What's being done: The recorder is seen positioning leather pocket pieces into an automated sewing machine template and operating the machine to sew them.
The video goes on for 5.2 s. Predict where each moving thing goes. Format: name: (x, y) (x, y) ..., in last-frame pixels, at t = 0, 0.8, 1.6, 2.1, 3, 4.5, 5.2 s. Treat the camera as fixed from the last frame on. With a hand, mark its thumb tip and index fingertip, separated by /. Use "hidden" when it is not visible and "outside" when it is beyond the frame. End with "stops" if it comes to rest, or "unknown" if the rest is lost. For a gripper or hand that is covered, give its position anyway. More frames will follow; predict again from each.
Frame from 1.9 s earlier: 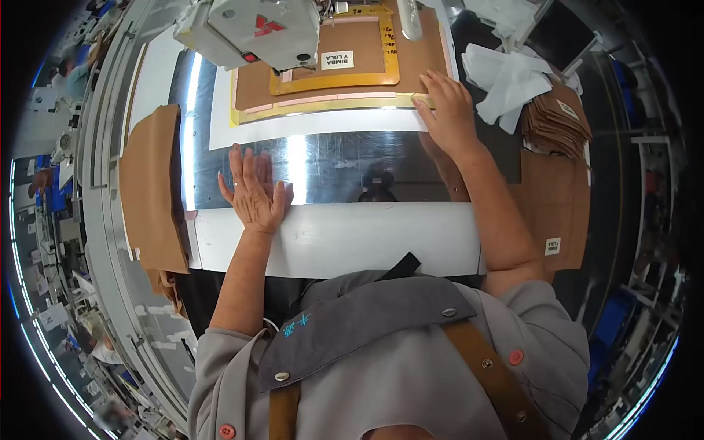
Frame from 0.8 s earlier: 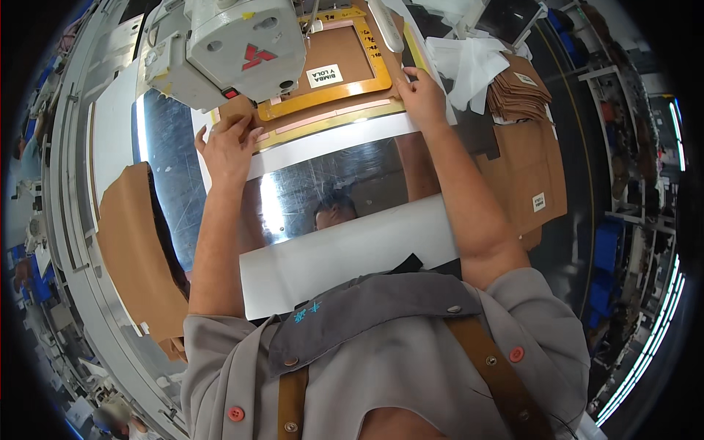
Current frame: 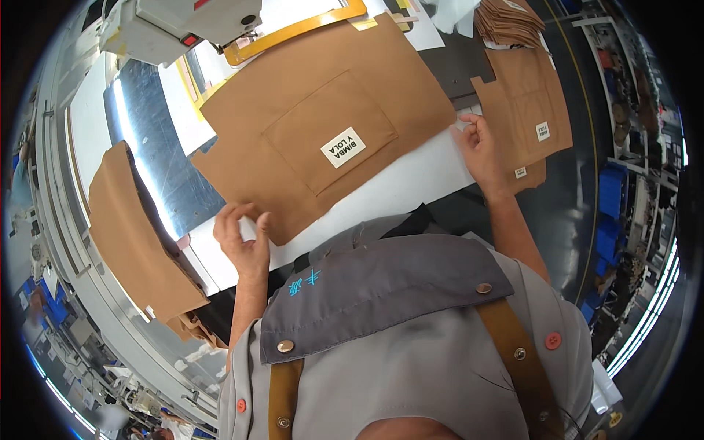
brown panel with labelled pocket: (322, 119) (328, 126) (535, 117) (530, 119) (524, 114) (552, 114) (549, 113)
left hand: (273, 213)/(254, 212) (254, 210)/(247, 218) (444, 173)/(441, 125) (475, 176)/(479, 141) (424, 160)/(431, 142) (525, 132)/(535, 108) (525, 129)/(535, 108)
right hand: (449, 130)/(459, 118) (429, 105)/(432, 112) (588, 122)/(584, 111) (568, 142)/(565, 137) (505, 118)/(518, 102) (558, 110)/(564, 111) (558, 103)/(561, 108)

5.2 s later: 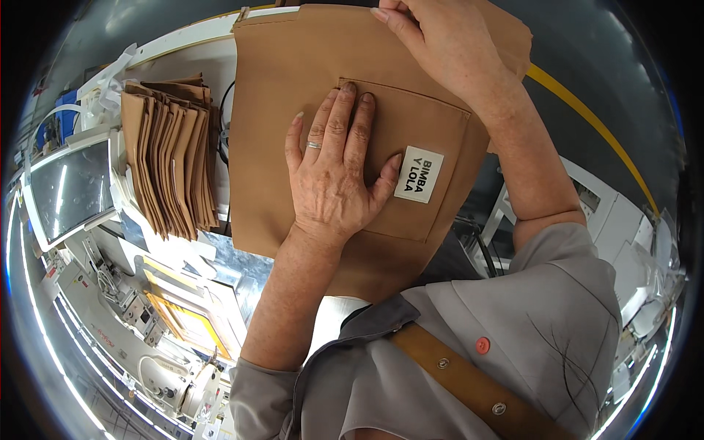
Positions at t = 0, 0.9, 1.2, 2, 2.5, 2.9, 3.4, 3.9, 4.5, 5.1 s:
white reinforcement strip: hidden hidden hidden hidden hidden (179, 274) (182, 226) (269, 402) (246, 355) (226, 353)
left hand: (395, 157)/(365, 97) (393, 151)/(359, 91) (403, 242)/(372, 181) (356, 349)/(331, 345) (338, 365)/(320, 365) (314, 366)/(299, 362) (297, 355)/(282, 350) (275, 363)/(256, 347) (252, 338)/(254, 336) (267, 339)/(239, 335)
right hand: (378, 16)/(398, 9) (354, 28)/(386, 24) (351, 25)/(373, 21) (316, 311)/(285, 301) (322, 296)/(290, 298) (292, 295)/(272, 283) (209, 195)/(217, 171) (281, 361)/(279, 354) (249, 324)/(245, 316) (229, 320)/(224, 316)

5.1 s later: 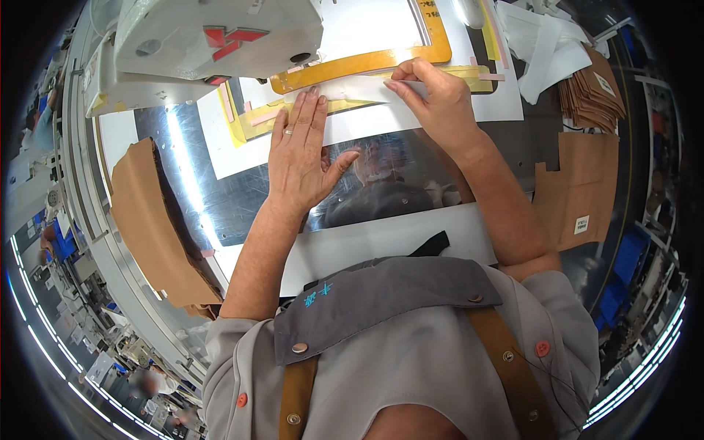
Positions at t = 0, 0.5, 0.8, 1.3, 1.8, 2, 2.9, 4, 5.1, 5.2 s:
white reinforcement strip: (354, 88) (370, 80) (372, 74) (375, 76) (372, 76) (374, 77) (375, 75) (370, 72) (375, 49) (369, 43)
left hand: (361, 151)/(326, 101) (367, 138)/(326, 78) (371, 133)/(327, 70) (371, 131)/(327, 69) (359, 120)/(329, 67) (361, 120)/(333, 67) (357, 121)/(333, 70) (364, 123)/(331, 67) (373, 119)/(329, 64) (367, 119)/(320, 67)
right hand: (389, 85)/(400, 77) (414, 78)/(427, 66) (415, 74)/(435, 67) (389, 121)/(399, 98) (339, 148)/(347, 80) (352, 140)/(355, 77) (403, 115)/(418, 68) (394, 116)/(417, 63) (391, 101)/(410, 48) (391, 100)/(411, 49)

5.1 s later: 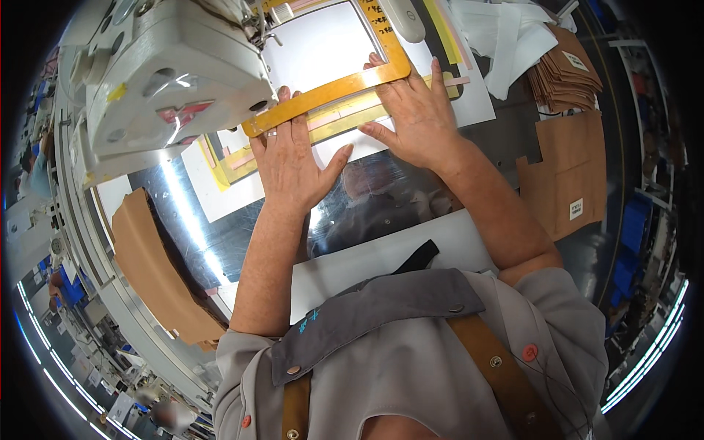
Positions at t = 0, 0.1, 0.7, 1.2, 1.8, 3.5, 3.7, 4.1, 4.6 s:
white reinforcement strip: (336, 77) (330, 72) (306, 81) (322, 73) stops
plain brown panel: (154, 273) (154, 273) (154, 273) (154, 273) (169, 281) (384, 240) (393, 210) (405, 196) (383, 176)
left hand: (347, 145)/(296, 98) (341, 146)/(288, 102) (292, 162)/(247, 128) (183, 252)/(168, 249) (179, 275)/(176, 276) (282, 236)/(263, 205) (287, 206)/(271, 184) (316, 219)/(289, 218) (267, 175)/(254, 171)
right hand: (361, 124)/(372, 68) (361, 123)/(373, 69) (373, 111)/(375, 68) (380, 106)/(382, 68) (390, 172)/(382, 141) (476, 134)/(469, 132) (462, 126)/(460, 108) (443, 95)/(453, 94) (427, 71)/(442, 77)

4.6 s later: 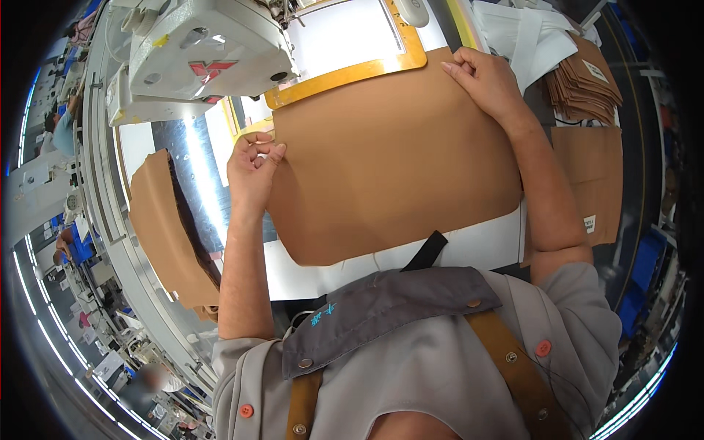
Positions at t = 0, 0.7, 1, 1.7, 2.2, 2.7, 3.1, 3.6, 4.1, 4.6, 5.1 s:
plain brown panel: (393, 159) (382, 139) (369, 100) (364, 60) (369, 45) (364, 46) (367, 47) (362, 47) (341, 41) stops
left hand: (284, 147)/(272, 142) (259, 116)/(256, 120) (240, 87)/(235, 80) (253, 114)/(235, 100) (281, 113)/(258, 95) (289, 118)/(260, 100) (287, 121)/(257, 101) (285, 156)/(261, 122) (295, 145)/(258, 115) stops
right hand: (446, 66)/(461, 73) (423, 43)/(438, 47) (411, 0)/(420, 1) (442, 27)/(442, 6) (453, 70)/(462, 36) outside outside (456, 100)/(460, 61) (463, 92)/(464, 53) (462, 91)/(461, 52) (455, 100)/(458, 60)

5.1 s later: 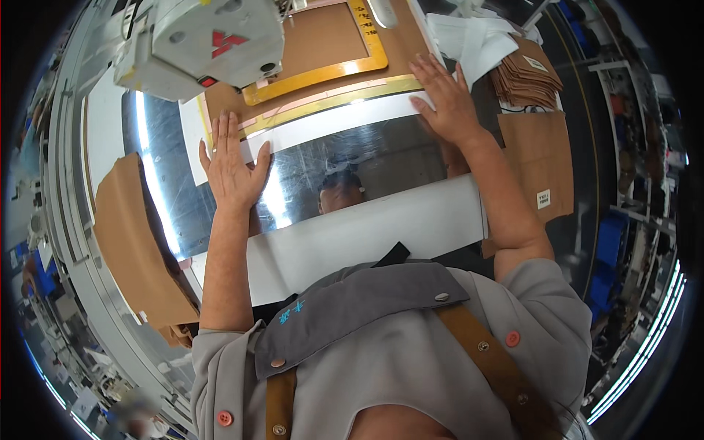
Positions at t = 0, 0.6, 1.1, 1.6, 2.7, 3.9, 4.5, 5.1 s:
left hand: (265, 145)/(231, 114) (264, 143)/(238, 113) (256, 143)/(228, 117) (239, 144)/(217, 127) (237, 141)/(217, 126) (281, 79)/(256, 85) (261, 85)/(254, 89) (265, 90)/(259, 82)

